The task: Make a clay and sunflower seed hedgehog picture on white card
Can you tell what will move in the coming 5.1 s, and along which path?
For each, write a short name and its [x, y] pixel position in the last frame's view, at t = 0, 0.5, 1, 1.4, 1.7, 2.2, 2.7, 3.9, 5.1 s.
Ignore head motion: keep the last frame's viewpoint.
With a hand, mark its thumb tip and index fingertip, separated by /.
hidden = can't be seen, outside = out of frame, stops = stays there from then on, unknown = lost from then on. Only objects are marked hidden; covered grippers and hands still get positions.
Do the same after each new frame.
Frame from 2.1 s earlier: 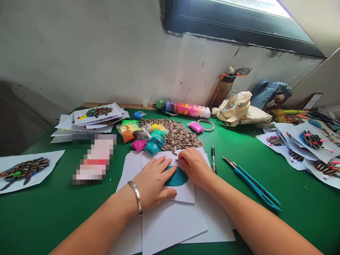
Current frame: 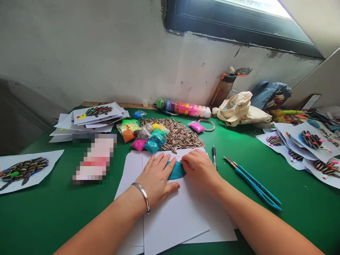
left hand: [179, 184]/[177, 160] [178, 184]/[177, 162] [178, 183]/[176, 160] [181, 184]/[177, 161] [181, 187]/[175, 157] [177, 191]/[174, 155] [175, 191]/[173, 154] [176, 190]/[177, 152] [174, 192]/[174, 155]
right hand: [185, 161]/[183, 165] [187, 156]/[185, 160] [188, 159]/[182, 158] [186, 169]/[178, 170] [183, 176]/[173, 171] [179, 178]/[172, 170] [175, 185]/[171, 177] [171, 190]/[168, 165] [179, 189]/[175, 168]

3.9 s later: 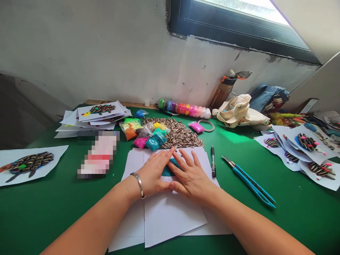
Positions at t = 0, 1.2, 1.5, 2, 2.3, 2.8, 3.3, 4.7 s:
left hand: [176, 186]/[177, 149] [173, 187]/[174, 152] [173, 187]/[175, 153] [170, 184]/[174, 147] [165, 182]/[172, 147] [165, 184]/[171, 147] [167, 185]/[172, 147] [168, 183]/[172, 146]
right hand: [170, 186]/[168, 162] [178, 184]/[175, 165] [173, 191]/[169, 167] [168, 191]/[165, 169] [167, 194]/[162, 169] [166, 197]/[161, 172] [161, 188]/[161, 169] [162, 184]/[160, 167]

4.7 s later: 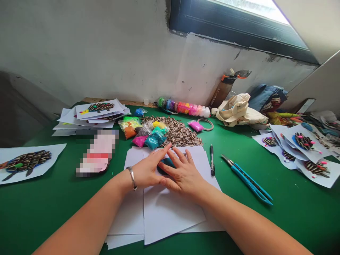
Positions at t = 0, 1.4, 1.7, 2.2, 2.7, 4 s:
left hand: [168, 181]/[171, 145] [156, 165]/[171, 149] [157, 165]/[171, 149] [157, 165]/[171, 151] [155, 166]/[170, 155] [153, 165]/[171, 156]
right hand: [161, 183]/[159, 166] [171, 193]/[162, 172] [171, 193]/[163, 171] [179, 190]/[171, 169] [180, 192]/[171, 168] [183, 177]/[178, 154]

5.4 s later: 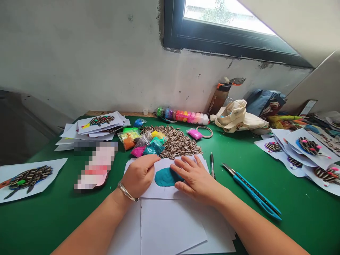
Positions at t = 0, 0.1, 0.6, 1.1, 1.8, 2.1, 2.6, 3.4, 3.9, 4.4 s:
bag of yellow clay: [158, 135] [158, 135] [158, 135] [158, 135] [158, 135] [156, 135] [165, 126] [166, 162] stops
bag of magenta clay: [138, 152] [138, 152] [139, 151] [139, 143] [137, 150] stops
left hand: [153, 162]/[161, 159] [151, 159]/[157, 154] [141, 155]/[139, 142] [140, 147]/[139, 137] [141, 151]/[139, 143] [141, 152]/[140, 143] [141, 148]/[139, 137] [169, 166]/[170, 155] [170, 164]/[171, 159] [171, 165]/[173, 166]
right hand: [177, 185]/[171, 167] [176, 184]/[170, 166] [179, 177]/[174, 163] [180, 177]/[174, 165] [157, 135]/[161, 139] [155, 138]/[160, 140] [164, 122]/[165, 124] [177, 157]/[176, 157] [178, 162]/[175, 160] [174, 165]/[173, 166]

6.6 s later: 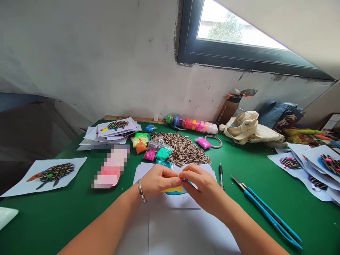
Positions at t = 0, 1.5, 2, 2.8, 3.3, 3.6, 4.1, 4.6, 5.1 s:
left hand: [184, 181]/[184, 188] [183, 179]/[178, 185] [183, 175]/[184, 180] [183, 176]/[181, 181] [181, 166]/[177, 180] [181, 166]/[178, 179] [179, 167]/[178, 179] [178, 163]/[177, 176] [181, 166]/[180, 179]
right hand: [183, 181]/[178, 183] [181, 175]/[179, 178] [186, 170]/[183, 173] [186, 178]/[182, 176] [186, 175]/[182, 176] [186, 174]/[180, 176] [187, 175]/[182, 174] [187, 180]/[181, 183] [184, 179]/[179, 179]

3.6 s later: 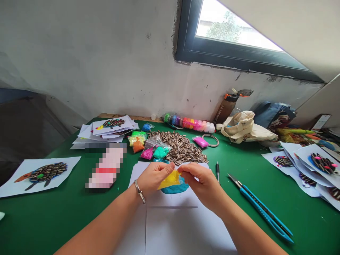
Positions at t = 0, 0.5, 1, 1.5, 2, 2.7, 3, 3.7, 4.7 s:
bag of yellow clay: [170, 178] [170, 178] [168, 180] [171, 181] [171, 184] [171, 185] [170, 184] [164, 170] [156, 161]
left hand: [179, 165]/[176, 178] [177, 166]/[176, 177] [176, 161]/[175, 175] [179, 165]/[178, 178] [181, 167]/[178, 181] [185, 181]/[178, 185] [184, 177]/[176, 182] [169, 154]/[170, 163] [184, 172]/[185, 169]
right hand: [184, 173]/[177, 174] [184, 174]/[179, 173] [184, 178]/[179, 181] [182, 177]/[177, 178] [180, 178]/[178, 181] [183, 181]/[176, 181] [182, 179]/[179, 179] [187, 167]/[185, 170] [184, 166]/[183, 170]

